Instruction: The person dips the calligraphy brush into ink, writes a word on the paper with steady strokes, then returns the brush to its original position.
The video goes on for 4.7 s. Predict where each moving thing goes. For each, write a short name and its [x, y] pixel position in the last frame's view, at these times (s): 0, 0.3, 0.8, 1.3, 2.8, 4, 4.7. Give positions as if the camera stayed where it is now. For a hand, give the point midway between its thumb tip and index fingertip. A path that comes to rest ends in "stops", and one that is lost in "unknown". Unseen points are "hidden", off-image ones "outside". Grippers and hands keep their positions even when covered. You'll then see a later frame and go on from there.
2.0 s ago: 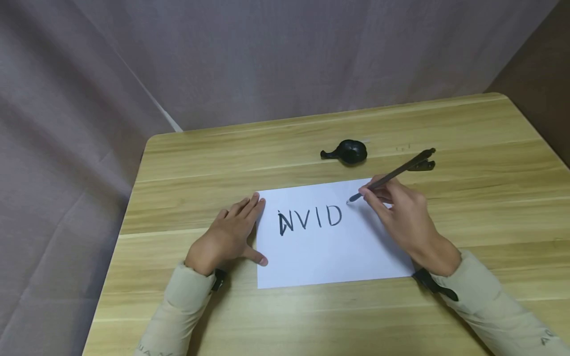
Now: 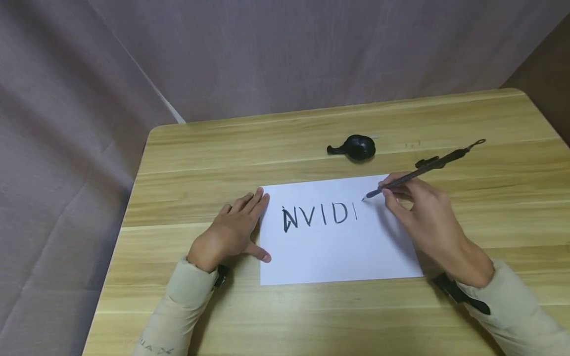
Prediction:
dark calligraphy brush: [417, 173] [415, 178] [407, 196] [421, 185] [426, 186] [436, 168] [428, 173]
right hand: [393, 188] [392, 189] [388, 208] [394, 199] [406, 204] [409, 188] [407, 189]

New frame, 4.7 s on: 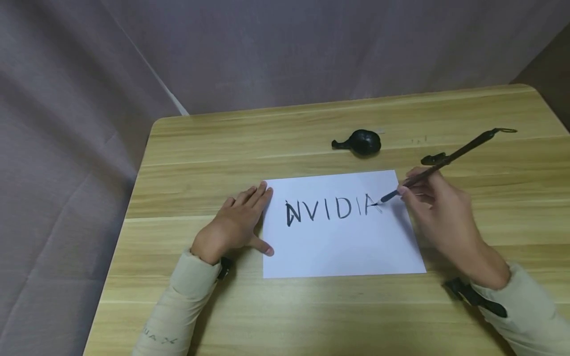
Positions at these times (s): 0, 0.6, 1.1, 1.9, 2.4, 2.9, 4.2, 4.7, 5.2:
dark calligraphy brush: [435, 168] [426, 173] [431, 174] [433, 180] [439, 186] [468, 172] [492, 208] [442, 216] [441, 197]
right hand: [413, 184] [408, 183] [411, 184] [411, 189] [418, 198] [435, 186] [461, 187] [460, 202] [458, 192]

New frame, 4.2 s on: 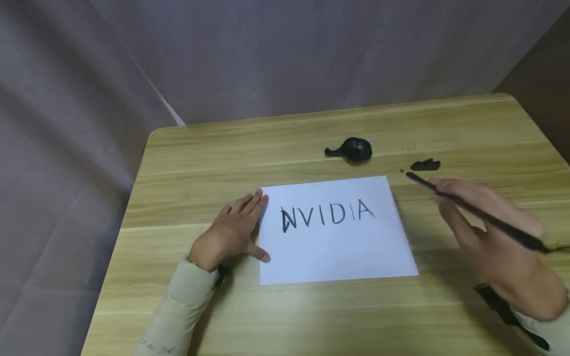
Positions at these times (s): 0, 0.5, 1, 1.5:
dark calligraphy brush: [473, 210] [430, 219] [430, 201] [429, 201]
right hand: [445, 191] [446, 205] [445, 195] [443, 197]

